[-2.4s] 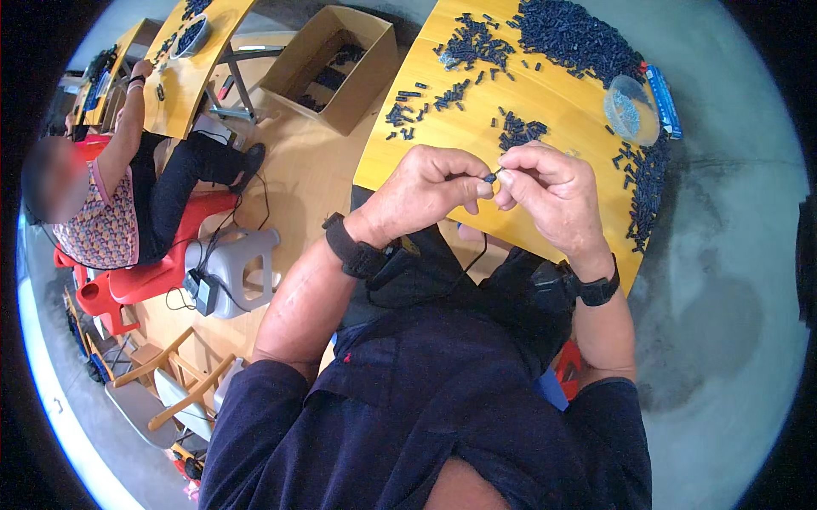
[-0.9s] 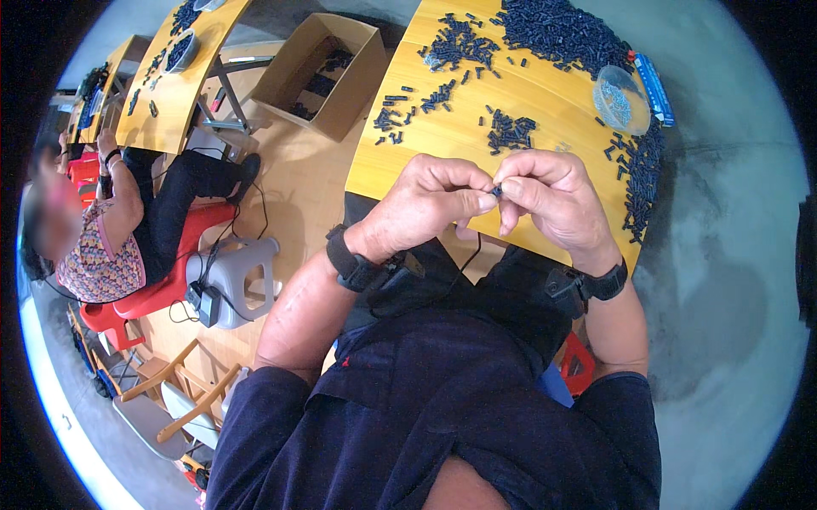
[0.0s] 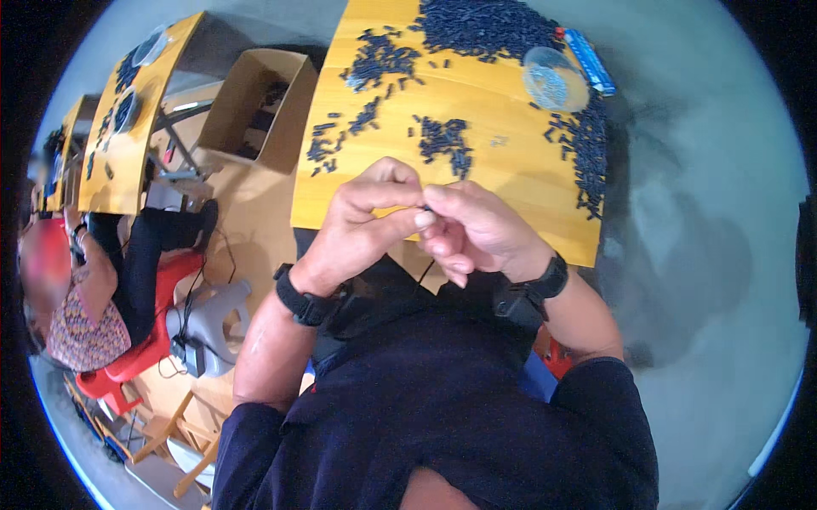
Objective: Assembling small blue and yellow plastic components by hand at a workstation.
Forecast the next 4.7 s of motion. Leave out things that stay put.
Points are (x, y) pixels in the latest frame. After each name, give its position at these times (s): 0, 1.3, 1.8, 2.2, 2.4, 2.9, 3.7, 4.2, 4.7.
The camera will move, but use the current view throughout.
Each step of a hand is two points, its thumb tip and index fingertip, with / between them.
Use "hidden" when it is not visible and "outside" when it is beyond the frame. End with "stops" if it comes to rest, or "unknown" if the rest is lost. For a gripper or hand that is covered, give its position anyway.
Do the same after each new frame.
small dark blue plastic sleeve: hidden hidden hidden hidden hidden hidden hidden (433, 133) (416, 155)
left hand: (428, 221)/(435, 205) (423, 225)/(431, 202) (389, 187)/(393, 188) (390, 186)/(391, 184) (379, 153)/(378, 150) (395, 149)/(389, 149) (402, 168)/(401, 168) (418, 154)/(417, 136) (411, 163)/(411, 150)
right hand: (432, 182)/(433, 232) (448, 209)/(453, 220) (557, 170)/(565, 169) (535, 170)/(542, 167) (516, 179)/(524, 181) (505, 170)/(509, 171) (435, 121)/(439, 120) (445, 117)/(432, 120) (428, 143)/(419, 141)

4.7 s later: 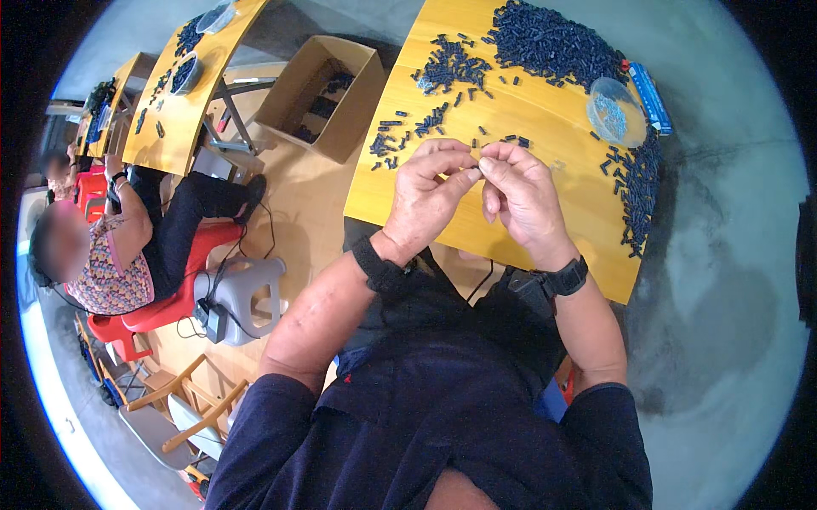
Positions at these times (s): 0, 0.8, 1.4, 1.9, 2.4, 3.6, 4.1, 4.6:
small dark blue plastic sleeve: (479, 168) (468, 175) (448, 207) (448, 212) (454, 211) (483, 204) (480, 203) (483, 198)
tiny light blue ring: hidden hidden hidden hidden (558, 166) (490, 203) (488, 200) (486, 197)
left hand: (473, 175)/(475, 163) (458, 173)/(466, 177) (446, 210)/(449, 212) (446, 217)/(446, 218) (453, 216)/(453, 216) (478, 212)/(483, 208) (479, 210)/(482, 209) (480, 204)/(485, 203)
right hand: (492, 158)/(483, 154) (474, 179)/(469, 178) (463, 143)/(461, 142) (567, 164)/(566, 163) (565, 163)/(566, 162) (499, 202)/(494, 204) (494, 202)/(490, 200) (498, 208)/(493, 198)

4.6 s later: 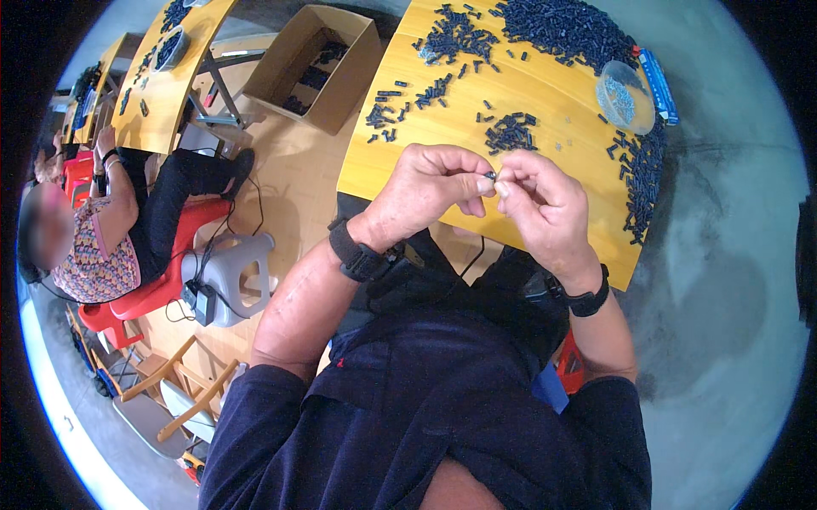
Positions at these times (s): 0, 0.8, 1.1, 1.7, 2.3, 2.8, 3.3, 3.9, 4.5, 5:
small dark blue plastic sleeve: (490, 176) (472, 179) (460, 168) (470, 158) (482, 169) (482, 173) (483, 173) (500, 180) (511, 187) (525, 175)
small dark blue plastic plug: hidden hidden (447, 99) (466, 122) (496, 164) (493, 168) (492, 168) (506, 177) (515, 185) (530, 174)
left hand: (488, 183)/(492, 182) (469, 182)/(473, 181) (455, 176)/(461, 174) (465, 165)/(471, 163) (477, 178)/(485, 172) (478, 182)/(484, 179) (479, 181)/(485, 179) (494, 185)/(501, 184) (507, 193)/(516, 192) (518, 186)/(529, 175)
right hand: (507, 188)/(502, 177) (468, 114)/(471, 117) (449, 103)/(454, 104) (486, 110)/(482, 110) (506, 166)/(501, 157) (500, 173)/(493, 163) (499, 174)/(494, 164) (519, 174)/(510, 174) (524, 187)/(513, 180) (559, 146)/(523, 200)

